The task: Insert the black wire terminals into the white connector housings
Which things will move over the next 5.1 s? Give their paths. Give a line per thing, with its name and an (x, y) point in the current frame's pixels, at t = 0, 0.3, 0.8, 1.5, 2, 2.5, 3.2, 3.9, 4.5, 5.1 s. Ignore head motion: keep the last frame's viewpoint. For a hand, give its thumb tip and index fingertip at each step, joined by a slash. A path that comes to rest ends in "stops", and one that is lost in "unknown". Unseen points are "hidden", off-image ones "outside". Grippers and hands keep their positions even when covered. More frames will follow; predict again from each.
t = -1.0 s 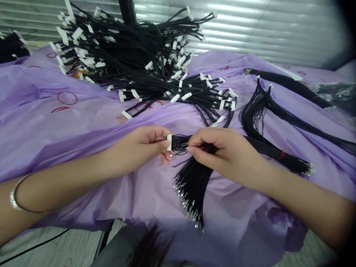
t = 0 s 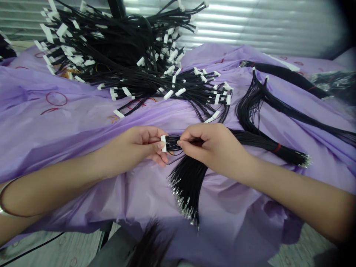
black wires with metal terminals: hidden hidden hidden (173, 161) (172, 162) (176, 138) (176, 141) (175, 143) stops
left hand: (170, 146)/(173, 147) (172, 149)/(173, 152) (169, 141)/(169, 146) (166, 139)/(166, 143) (168, 140)/(166, 145) (169, 144)/(169, 150) (169, 145)/(170, 153) (170, 146)/(170, 153) (169, 147)/(169, 153) (169, 147)/(167, 154)
right hand: (183, 144)/(184, 151) (179, 145)/(182, 153) (184, 143)/(182, 148) (184, 156)/(181, 160) (181, 156)/(178, 158) (186, 139)/(190, 147) (183, 143)/(188, 151) (185, 145)/(187, 152) (186, 150)/(189, 157) (183, 148)/(183, 151)

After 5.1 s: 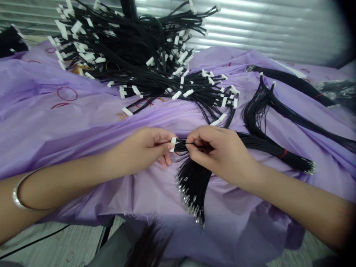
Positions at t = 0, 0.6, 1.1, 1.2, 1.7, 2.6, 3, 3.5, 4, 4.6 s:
white connector housing with black wires: (173, 144) (172, 144) (172, 143) (172, 143) (172, 143) (173, 144) (173, 144) (189, 142) (204, 173) (176, 157)
left hand: (177, 147)/(175, 153) (178, 147)/(177, 153) (177, 146)/(182, 151) (177, 147)/(182, 150) (178, 147)/(181, 150) (178, 146)/(182, 151) (179, 148)/(181, 153) (185, 143)/(188, 133) (183, 177)/(202, 181) (185, 146)/(189, 130)
right hand: (191, 148)/(192, 151) (187, 143)/(187, 147) (188, 143)/(188, 148) (186, 143)/(188, 148) (185, 140)/(187, 144) (189, 144)/(192, 148) (188, 144)/(192, 149) (232, 126)/(214, 124) (236, 122)/(222, 116) (267, 117)/(260, 120)

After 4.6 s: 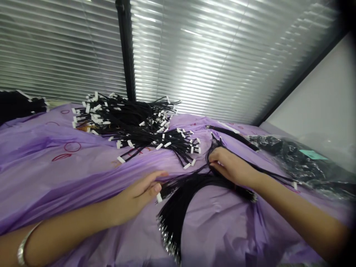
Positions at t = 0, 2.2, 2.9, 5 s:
white connector housing with black wires: (159, 197) hidden hidden (269, 169)
left hand: (164, 185)/(168, 173) (165, 206)/(166, 213) (144, 152)/(151, 152) unknown
right hand: (212, 163)/(210, 165) (171, 144)/(172, 141) (220, 132)/(220, 134) (173, 181)/(171, 181)

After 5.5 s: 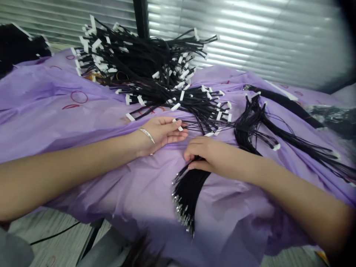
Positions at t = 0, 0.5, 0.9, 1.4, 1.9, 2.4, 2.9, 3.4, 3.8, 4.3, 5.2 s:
white connector housing with black wires: (177, 125) (180, 128) (172, 136) (173, 143) (173, 149) (173, 151) (173, 152) stops
black wires with metal terminals: (184, 169) (185, 161) (189, 148) (190, 152) (193, 139) (185, 153) (184, 154) (185, 156) (183, 157) stops
left hand: (182, 123)/(186, 126) (190, 130)/(188, 131) (182, 140)/(181, 138) (180, 146)/(176, 138) (180, 152)/(176, 145) (177, 154)/(175, 149) (177, 156)/(175, 151) (173, 156)/(176, 151) (175, 157)/(175, 152) stops
right hand: (188, 163)/(189, 165) (195, 161)/(193, 164) (196, 149)/(197, 156) (197, 151)/(195, 155) (201, 141)/(199, 144) (192, 155)/(194, 162) (192, 156)/(194, 163) (191, 157)/(194, 166) (189, 158)/(192, 166) stops

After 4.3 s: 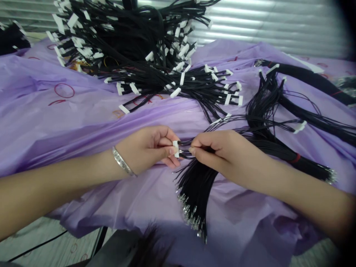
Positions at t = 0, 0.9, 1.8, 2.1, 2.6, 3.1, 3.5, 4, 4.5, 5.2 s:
right hand: (194, 152)/(198, 162) (196, 155)/(197, 163) (190, 152)/(196, 162) (189, 151)/(200, 162) (189, 152)/(198, 161) (184, 149)/(190, 157) (186, 150)/(189, 156) (187, 151)/(187, 156) (186, 150)/(186, 157) (188, 149)/(187, 154)

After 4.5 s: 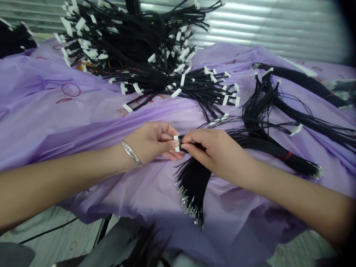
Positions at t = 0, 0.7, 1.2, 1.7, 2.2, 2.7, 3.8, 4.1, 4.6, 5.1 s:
white connector housing with black wires: (176, 143) (177, 142) (174, 134) (175, 137) (176, 140) stops
black wires with metal terminals: hidden hidden hidden (180, 158) (190, 138) (190, 140) (188, 139) (186, 139) (184, 138) (182, 141)
left hand: (182, 147)/(180, 140) (181, 146)/(180, 140) (180, 136)/(179, 132) (180, 140)/(181, 139) (182, 142)/(184, 142) (181, 143)/(183, 141) (182, 143)/(182, 142) stops
right hand: (186, 146)/(186, 152) (188, 145)/(186, 150) (192, 165)/(195, 169) (191, 155)/(190, 159) (200, 140)/(203, 147) (199, 143)/(203, 149) (197, 141)/(200, 148) (194, 141)/(196, 147) (192, 139)/(191, 145) (189, 143)/(188, 149)

